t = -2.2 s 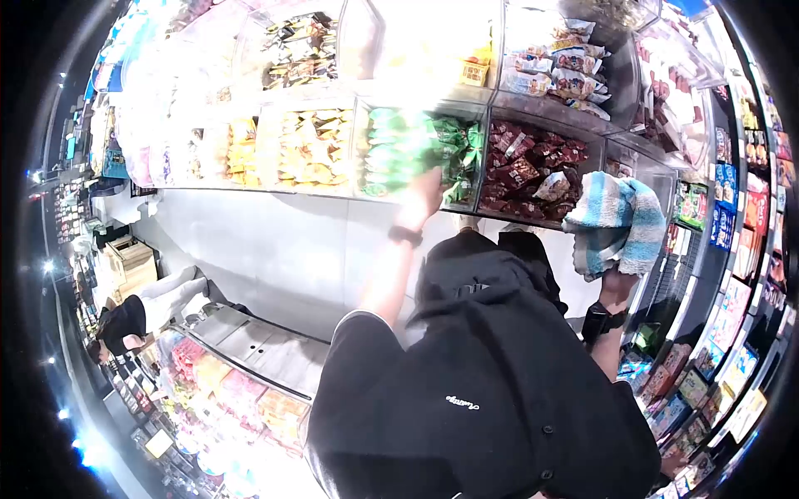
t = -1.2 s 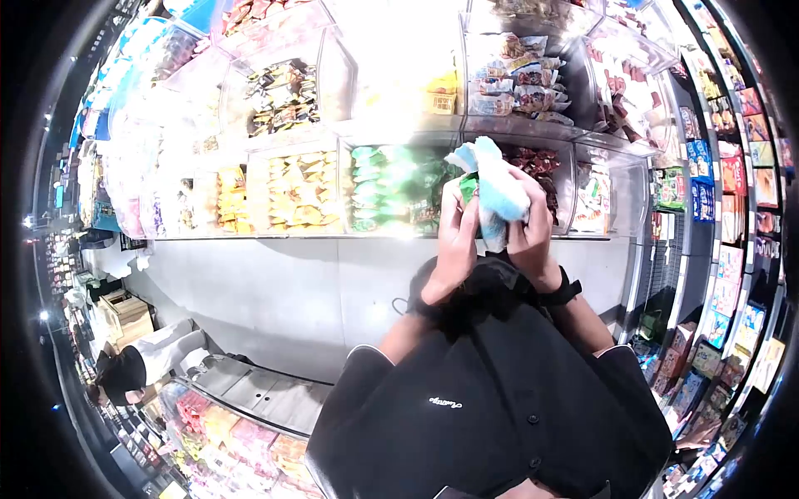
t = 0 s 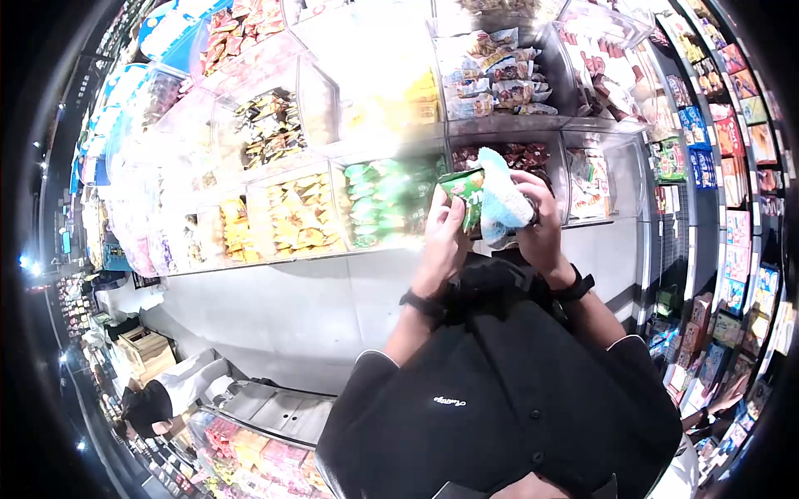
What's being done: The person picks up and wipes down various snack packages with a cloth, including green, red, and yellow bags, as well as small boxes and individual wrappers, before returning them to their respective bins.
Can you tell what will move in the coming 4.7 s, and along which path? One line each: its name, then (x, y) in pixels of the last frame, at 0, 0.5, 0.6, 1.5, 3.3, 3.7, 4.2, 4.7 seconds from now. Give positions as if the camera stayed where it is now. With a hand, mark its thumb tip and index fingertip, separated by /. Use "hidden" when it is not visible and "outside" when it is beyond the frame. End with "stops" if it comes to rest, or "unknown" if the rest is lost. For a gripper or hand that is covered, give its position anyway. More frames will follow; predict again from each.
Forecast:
blue and white striped cloth: (502, 197) (590, 204) (598, 213) (616, 227) (556, 185) (545, 187) (589, 173) (591, 167)
green snack packet: (464, 197) (418, 178) (417, 179) hidden hidden hidden hidden hidden
dark red snack packet: hidden hidden hidden (483, 164) (517, 192) (518, 193) (496, 170) hidden
left hand: (459, 194)/(464, 178) (421, 192)/(412, 185) (423, 201)/(413, 194) (498, 187)/(490, 176) (516, 202)/(517, 173) (529, 195)/(516, 179) (509, 178)/(493, 174) (500, 77)/(481, 66)
right hand: (514, 207)/(515, 187) (615, 217)/(600, 199) (603, 235)/(598, 215) (620, 240)/(615, 222) (567, 197)/(566, 180) (557, 189)/(555, 166) (593, 194)/(600, 175) (596, 195)/(597, 180)

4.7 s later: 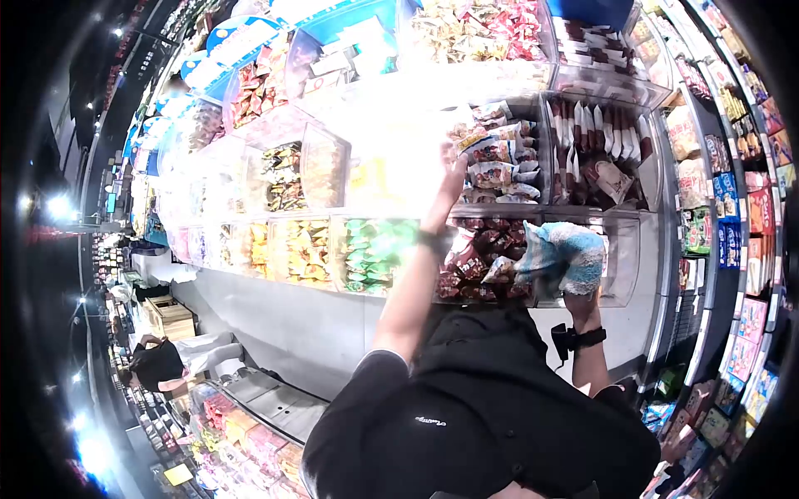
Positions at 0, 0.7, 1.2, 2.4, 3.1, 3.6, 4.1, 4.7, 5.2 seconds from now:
blue and white striped cloth: (564, 257) (573, 254) (513, 228) (544, 234) (570, 253) (515, 240) (550, 233) (535, 256) (447, 250)
white and pale blue snack bag: (464, 140) (463, 119) (485, 212) (509, 253) (490, 212) (496, 244) (474, 207) (456, 172) hidden
left hand: (471, 162)/(457, 148) (473, 133)/(455, 116) (504, 235)/(505, 192) (512, 254)/(506, 210) (484, 209)/(478, 185) (493, 221)/(512, 209) (470, 205)/(472, 194) (438, 170)/(419, 157) (307, 250)/(307, 249)
right hand: (563, 287)/(567, 272) (578, 272)/(585, 255) (521, 255)/(534, 228) (540, 247)/(552, 229) (572, 268)/(582, 245) (522, 256)/(527, 233) (558, 248)/(570, 223) (536, 274)/(554, 248) (447, 278)/(468, 252)

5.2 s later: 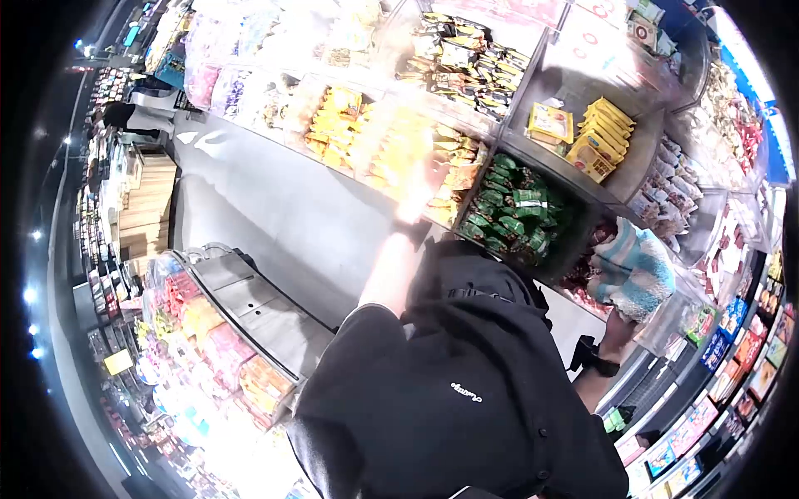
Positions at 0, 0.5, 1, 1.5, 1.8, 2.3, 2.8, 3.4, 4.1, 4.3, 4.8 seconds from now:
blue and white striped cloth: (632, 268) (567, 262) (420, 161) (414, 171) (446, 187) (546, 245) (552, 270) (555, 294) (547, 258) (525, 235) (535, 212)
orange-yellow snack packet: hidden (431, 146) (414, 153) (405, 151) (417, 164) (419, 140) hidden hidden hidden hidden hidden
black nut snack packet: hidden hidden hidden hidden hidden hidden hidden (461, 60) (458, 94) (475, 167) (482, 202)
left hand: (451, 165)/(444, 163) (442, 174)/(435, 159) (418, 170)/(442, 143) (412, 165)/(434, 135) (418, 174)/(436, 145) (418, 155)/(423, 143) (433, 127)/(434, 123) (463, 99)/(458, 82) (458, 98)/(464, 93) (475, 154)/(482, 131) (472, 217)/(491, 160)
right hand: (624, 295)/(646, 281) (580, 303)/(582, 279) (422, 194)/(425, 166) (425, 193)/(419, 174) (463, 204)/(464, 174) (528, 269)/(547, 256) (527, 286)/(550, 278) (528, 304)/(555, 303) (522, 270)/(558, 261) (481, 246)/(517, 221) (478, 231)/(508, 212)

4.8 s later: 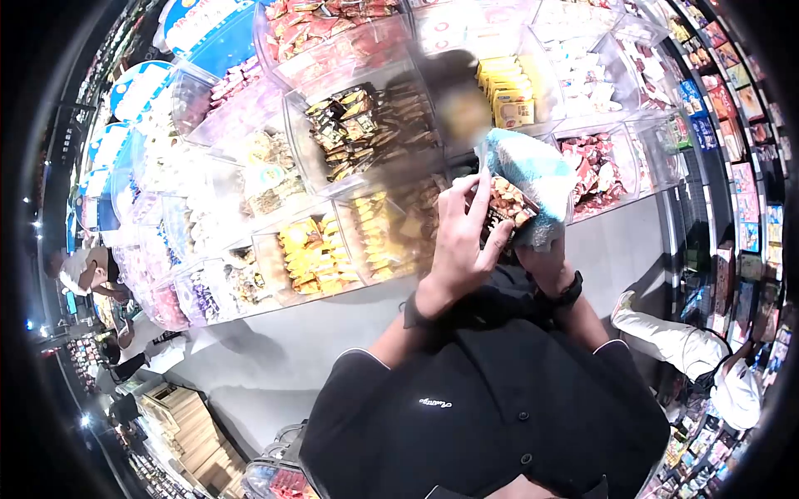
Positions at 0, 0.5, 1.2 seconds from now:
blue and white striped cloth: (534, 181) (558, 179) (591, 199)
black nut snack packet: (506, 206) (471, 186) (574, 202)
left hand: (507, 222)/(485, 172) (483, 201)/(473, 184) (570, 221)/(575, 186)
right hand: (511, 230)/(518, 198) (541, 214)/(553, 185) (566, 241)/(580, 204)

